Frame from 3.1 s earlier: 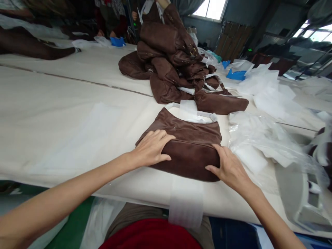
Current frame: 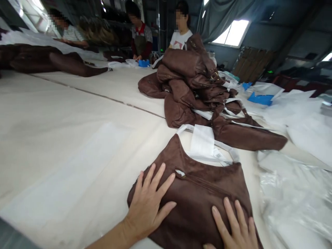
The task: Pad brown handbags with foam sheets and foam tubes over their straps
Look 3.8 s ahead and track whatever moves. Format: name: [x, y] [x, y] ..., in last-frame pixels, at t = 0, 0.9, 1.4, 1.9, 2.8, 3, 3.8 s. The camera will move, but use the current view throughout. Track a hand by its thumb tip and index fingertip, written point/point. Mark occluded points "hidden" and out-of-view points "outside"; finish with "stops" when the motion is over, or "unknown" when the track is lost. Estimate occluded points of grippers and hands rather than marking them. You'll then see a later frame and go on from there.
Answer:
white foam sheet: [70, 176] [70, 176] [70, 176] [70, 171] hidden hidden outside
left hand: [171, 200]/[174, 176] outside/[196, 236] outside/[194, 233] outside/[192, 234] [186, 242]/[199, 223] [190, 234]/[197, 214] [177, 238]/[186, 222]

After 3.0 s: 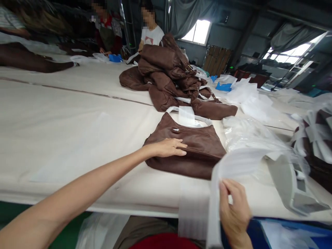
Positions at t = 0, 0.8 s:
left hand: [186, 155]/[189, 151] [179, 157]/[183, 153]

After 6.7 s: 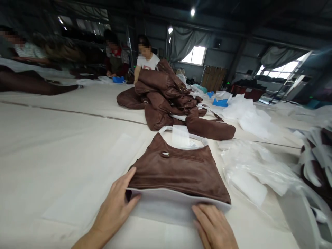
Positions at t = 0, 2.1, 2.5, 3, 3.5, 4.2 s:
brown handbag: [177, 172] [175, 160] stops
white foam sheet: [177, 206] [189, 176] stops
left hand: [136, 193]/[133, 170] [128, 168]/[124, 152] [132, 179]/[132, 166] [136, 184]/[139, 172] [69, 224]/[70, 211] [68, 226]/[76, 208]
right hand: [200, 223]/[193, 210] [188, 206]/[183, 197] [173, 169]/[173, 159] [167, 163]/[174, 157] [123, 236]/[112, 226] outside/[89, 246]

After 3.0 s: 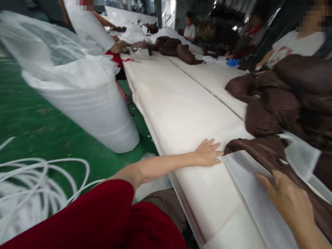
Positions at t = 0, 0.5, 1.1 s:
left hand: [218, 162]/[221, 154] [177, 146]/[179, 139] [176, 146]/[181, 140]
right hand: [265, 177]/[272, 178] [208, 190]/[204, 176] [181, 191]/[184, 169]

